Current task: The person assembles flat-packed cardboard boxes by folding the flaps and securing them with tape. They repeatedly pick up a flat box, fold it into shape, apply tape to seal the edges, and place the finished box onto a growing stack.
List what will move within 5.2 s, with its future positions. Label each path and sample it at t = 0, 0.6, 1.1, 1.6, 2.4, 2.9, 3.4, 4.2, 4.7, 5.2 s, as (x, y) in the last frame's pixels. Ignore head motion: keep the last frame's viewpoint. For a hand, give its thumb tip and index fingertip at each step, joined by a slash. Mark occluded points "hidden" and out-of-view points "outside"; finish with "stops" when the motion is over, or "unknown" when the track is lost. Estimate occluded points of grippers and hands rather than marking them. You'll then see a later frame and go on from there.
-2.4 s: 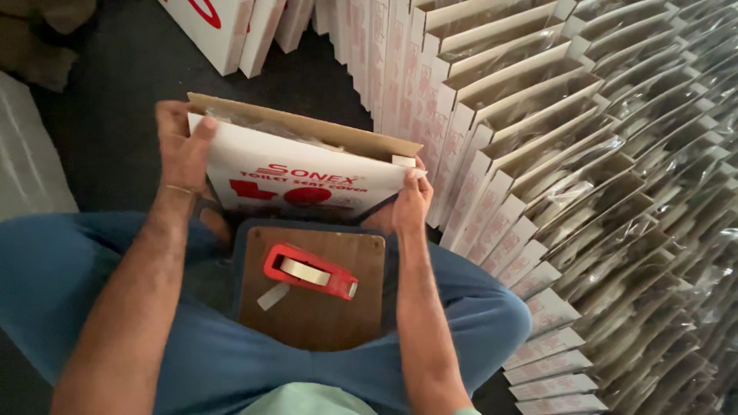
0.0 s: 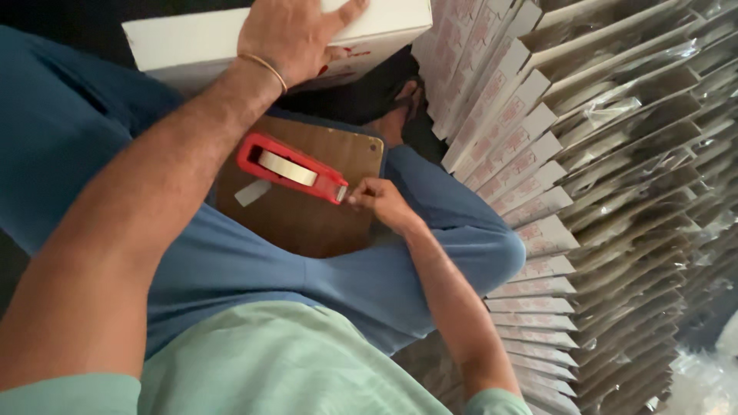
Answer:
white Sonex cardboard box with red print: (277, 48) (282, 32) (292, 16) (297, 13) (304, 9) (290, 24) outside outside outside hidden
left hand: (348, 51)/outside (335, 29)/(380, 1) (312, 35)/outside unknown
right hand: (353, 201)/(358, 203) (360, 30)/(362, 43) (332, 192)/(329, 181) (371, 204)/(379, 205) (293, 43)/(301, 59) (397, 148)/(404, 172) (444, 154)/(441, 168) (415, 146)/(413, 159) (403, 150)/(403, 164) outside

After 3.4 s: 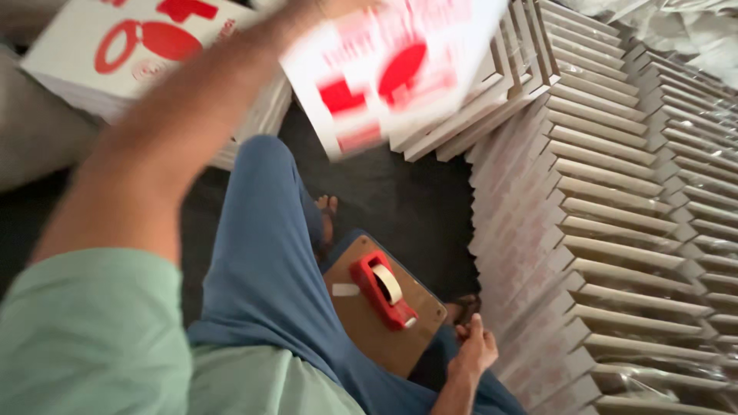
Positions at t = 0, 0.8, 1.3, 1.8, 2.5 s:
white Sonex cardboard box with red print: (386, 63) (143, 23) (146, 25) hidden hidden
white Sonex cardboard box with red print: (450, 106) (450, 106) (450, 106) (450, 106) outside
left hand: (396, 71)/(384, 29) (241, 118)/(212, 70) (212, 87)/(187, 53) (405, 140)/(400, 134) (415, 112)/(400, 89)
right hand: (476, 316)/(470, 327) (454, 300)/(449, 311) (444, 300)/(439, 312) (447, 137)/(455, 138) (459, 136)/(464, 139)

